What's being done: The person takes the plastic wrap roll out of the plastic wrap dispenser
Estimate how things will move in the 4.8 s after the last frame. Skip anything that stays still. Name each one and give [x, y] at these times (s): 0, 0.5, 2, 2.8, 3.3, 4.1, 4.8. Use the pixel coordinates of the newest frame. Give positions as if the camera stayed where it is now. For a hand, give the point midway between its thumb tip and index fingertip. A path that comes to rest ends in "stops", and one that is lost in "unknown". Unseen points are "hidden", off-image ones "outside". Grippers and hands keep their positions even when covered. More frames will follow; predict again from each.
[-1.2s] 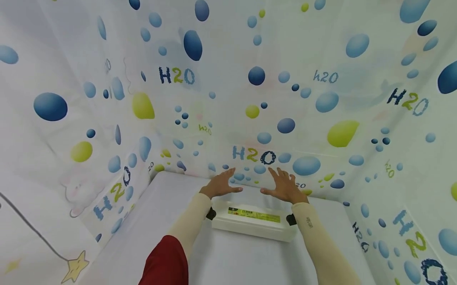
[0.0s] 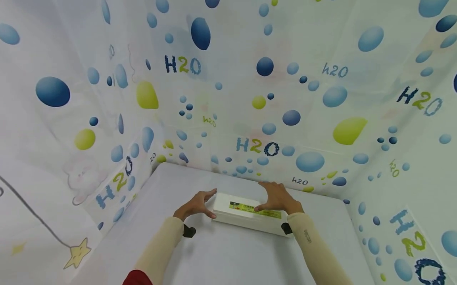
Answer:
white dispenser lid with yellow-green label: [255, 212] [255, 212] [255, 210] [260, 206] [264, 204] [274, 201] [279, 199]
left hand: [211, 202] [212, 207] [215, 209] stops
right hand: [251, 196] [249, 208] [251, 213] [255, 209] [259, 207] [267, 206] [272, 205]

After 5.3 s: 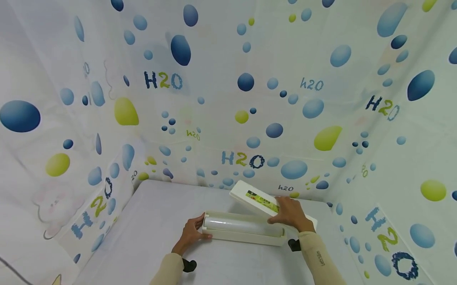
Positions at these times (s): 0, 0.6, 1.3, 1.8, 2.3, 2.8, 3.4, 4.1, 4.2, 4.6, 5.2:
white dispenser lid with yellow-green label: [272, 207] [276, 207] [281, 206] [286, 205] [290, 205] [293, 206] [297, 207] [302, 209] [303, 210] [307, 210] [311, 212]
right hand: [264, 213] [268, 213] [272, 211] [276, 208] [280, 208] [285, 212] [289, 214] [293, 214] [294, 215] [296, 215] [300, 216]

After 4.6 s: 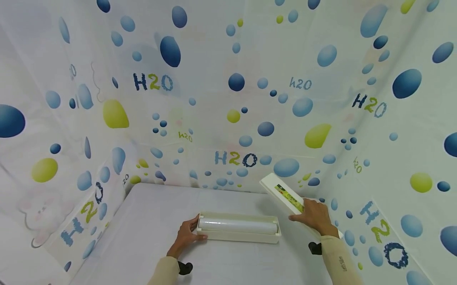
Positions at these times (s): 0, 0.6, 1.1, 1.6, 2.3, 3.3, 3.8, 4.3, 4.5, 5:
white dispenser lid with yellow-green label: [299, 207] [303, 209] [305, 210] [308, 212] [311, 214] [314, 218] [315, 218] [315, 220] stops
right hand: [289, 212] [292, 213] [296, 215] [298, 218] [301, 219] [305, 225] [306, 226] [306, 227] stops

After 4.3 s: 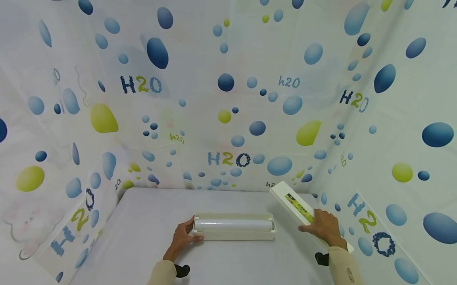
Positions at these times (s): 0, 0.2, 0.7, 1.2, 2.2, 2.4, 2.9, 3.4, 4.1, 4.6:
white dispenser lid with yellow-green label: [308, 215] [308, 216] [309, 218] [309, 221] [310, 225] [310, 226] [309, 228] [308, 232] [308, 234] [307, 236]
right hand: [299, 222] [299, 223] [300, 225] [301, 228] [301, 232] [302, 234] [300, 236] [299, 239] [299, 241] [299, 244]

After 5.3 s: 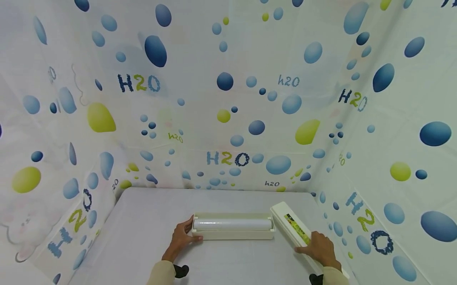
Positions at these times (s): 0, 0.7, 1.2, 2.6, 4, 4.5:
white dispenser lid with yellow-green label: [305, 237] [304, 239] [303, 241] [300, 244] stops
right hand: [297, 246] [296, 249] [295, 251] [292, 252] [289, 255] [289, 255]

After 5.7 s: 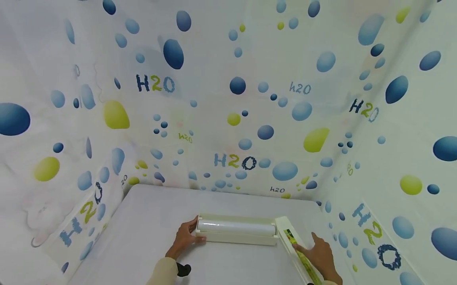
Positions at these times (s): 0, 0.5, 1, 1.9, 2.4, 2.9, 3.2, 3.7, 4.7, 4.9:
plastic wrap roll: [236, 228] [236, 228] [236, 228] [236, 228] [237, 228] [237, 227] [237, 228] [236, 229] [242, 216] [243, 215]
right hand: [297, 240] [281, 193] [262, 182] [256, 216] [257, 230] [255, 231] [255, 231] [255, 231] [260, 219] [261, 219]

